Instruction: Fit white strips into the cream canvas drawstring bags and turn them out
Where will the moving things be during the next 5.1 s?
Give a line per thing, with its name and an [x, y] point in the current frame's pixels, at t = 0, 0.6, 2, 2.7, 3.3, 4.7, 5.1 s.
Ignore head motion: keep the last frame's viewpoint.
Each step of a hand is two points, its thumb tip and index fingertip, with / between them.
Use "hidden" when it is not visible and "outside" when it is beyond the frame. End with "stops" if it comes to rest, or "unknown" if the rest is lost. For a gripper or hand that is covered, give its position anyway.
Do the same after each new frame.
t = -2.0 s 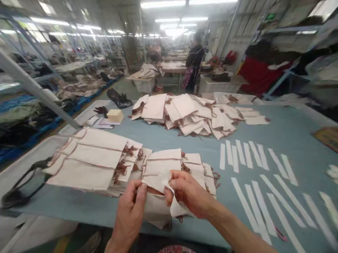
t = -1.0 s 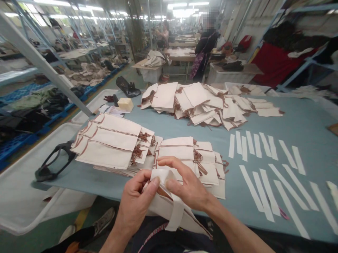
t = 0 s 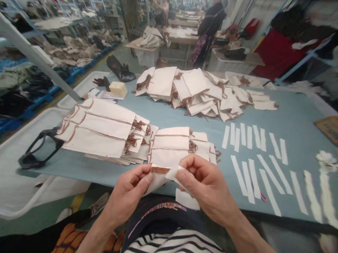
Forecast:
cream canvas bag with brown lining: [158, 180] [161, 175] [154, 179] [157, 177] [168, 183] [167, 197] [184, 220]
long white strip: [180, 186] [172, 166] [163, 186] [162, 192] [159, 196] [142, 206] [144, 229]
left hand: [156, 172]/[161, 172] [160, 165]/[166, 166] [155, 168]/[155, 174] [152, 166]/[158, 169] [152, 170]/[164, 167] [143, 168]/[133, 182] [168, 183]/[168, 185]
right hand: [174, 171]/[180, 176] [166, 161]/[169, 167] [156, 158]/[168, 169] [161, 167]/[170, 168] [165, 171]/[165, 175] [176, 190]/[187, 182] [173, 198]/[181, 191]

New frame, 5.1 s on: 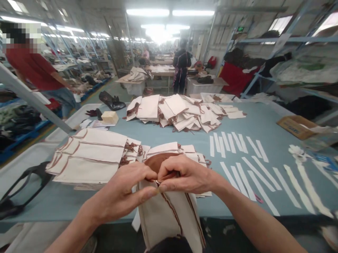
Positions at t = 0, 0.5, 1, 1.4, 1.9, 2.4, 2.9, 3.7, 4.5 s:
cream canvas bag with brown lining: [166, 209] [167, 220] [164, 233] [158, 233] [162, 230] [170, 225] [168, 217] [162, 213] [168, 216]
left hand: [153, 185]/[154, 187] [158, 183]/[158, 198] [160, 192]/[154, 205] [156, 187]/[156, 197] [160, 187]/[154, 201] [161, 187]/[166, 189] [154, 198]/[172, 189] [159, 190]/[151, 198] [141, 189]/[148, 183]
right hand: [155, 191]/[163, 189] [167, 188]/[169, 190] [159, 191]/[166, 193] [165, 182]/[166, 191] [158, 197]/[166, 192] [169, 188]/[169, 192] [169, 190]/[169, 195] [165, 187]/[164, 192] [164, 193]/[172, 193]

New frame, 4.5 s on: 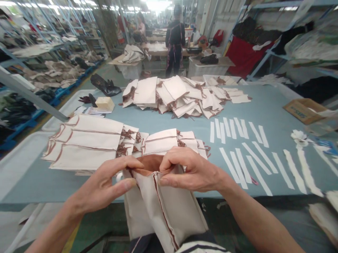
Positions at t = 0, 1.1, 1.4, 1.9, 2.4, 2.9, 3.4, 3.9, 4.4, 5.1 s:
cream canvas bag with brown lining: [161, 205] [169, 205] [163, 208] [169, 206] [171, 200] [169, 200] [162, 196] [158, 189] [158, 180] [159, 189]
left hand: [133, 178]/[141, 170] [155, 176]/[155, 187] [150, 178]/[147, 190] [146, 174]/[150, 182] [147, 176]/[165, 174] [153, 174]/[156, 179] [156, 173]/[145, 181] [144, 166]/[134, 181] [150, 170]/[153, 171] [151, 168]/[148, 183]
right hand: [156, 183]/[166, 182] [156, 176]/[161, 177] [154, 179]/[158, 181] [160, 175]/[164, 178] [164, 170]/[170, 175] [168, 175]/[167, 181] [160, 173]/[161, 178] [172, 161]/[175, 163] [153, 171]/[158, 172] [151, 181]/[159, 174]

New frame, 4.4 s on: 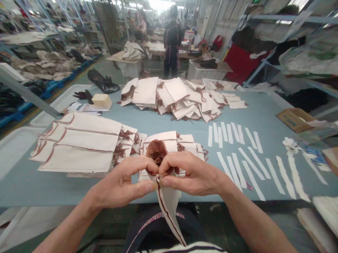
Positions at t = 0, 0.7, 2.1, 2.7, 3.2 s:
cream canvas bag with brown lining: [164, 191] [165, 202] [166, 220] [164, 216] [156, 193]
left hand: [156, 180]/[158, 180] [156, 178]/[153, 193] [169, 203]/[155, 208] [159, 185]/[155, 193] [157, 184]/[159, 188]
right hand: [159, 182]/[164, 182] [157, 193]/[165, 183] [163, 208]/[172, 200] [165, 184]/[161, 182] [163, 188]/[165, 190]

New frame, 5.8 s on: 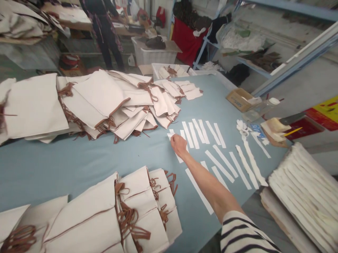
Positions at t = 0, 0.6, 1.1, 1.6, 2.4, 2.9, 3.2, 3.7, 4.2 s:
short white strip: [176, 148] [178, 161] [144, 247] outside [136, 241] [183, 185] outside hidden hidden
short white strip: [174, 136] [173, 166] [137, 251] outside [138, 243] outside outside outside outside
right hand: [169, 140]/[172, 137] [179, 158]/[177, 158] outside/[155, 251] outside [122, 243]/[125, 252] [174, 190]/[182, 198] outside unknown

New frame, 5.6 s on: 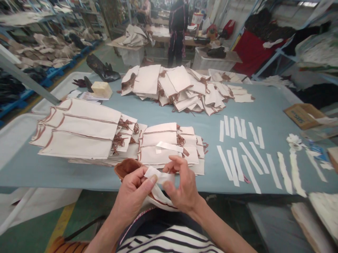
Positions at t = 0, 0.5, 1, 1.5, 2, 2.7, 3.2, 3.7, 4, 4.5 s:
cream canvas bag with brown lining: [148, 190] [146, 199] [134, 212] [127, 201] [140, 199] [144, 196] [145, 195] [148, 193] [149, 193] [141, 182]
short white strip: [158, 176] [153, 178] [148, 196] [145, 193] [149, 181] [156, 182] [156, 179] [158, 178] [158, 178] [158, 194]
left hand: [159, 177]/[157, 182] [155, 181]/[153, 185] [125, 203]/[129, 223] [128, 197]/[135, 205] [137, 180]/[142, 192] [143, 179]/[156, 181] [142, 178]/[153, 180] [143, 177]/[154, 178] [147, 181]/[152, 185] [141, 180]/[145, 191]
right hand: [161, 177]/[164, 164] [156, 175]/[156, 179] [149, 185]/[151, 195] [144, 186]/[153, 191] [143, 176]/[150, 180] [149, 177]/[152, 180] [149, 176]/[152, 179] [149, 173]/[154, 176] [149, 174]/[155, 176] [140, 179]/[151, 180]

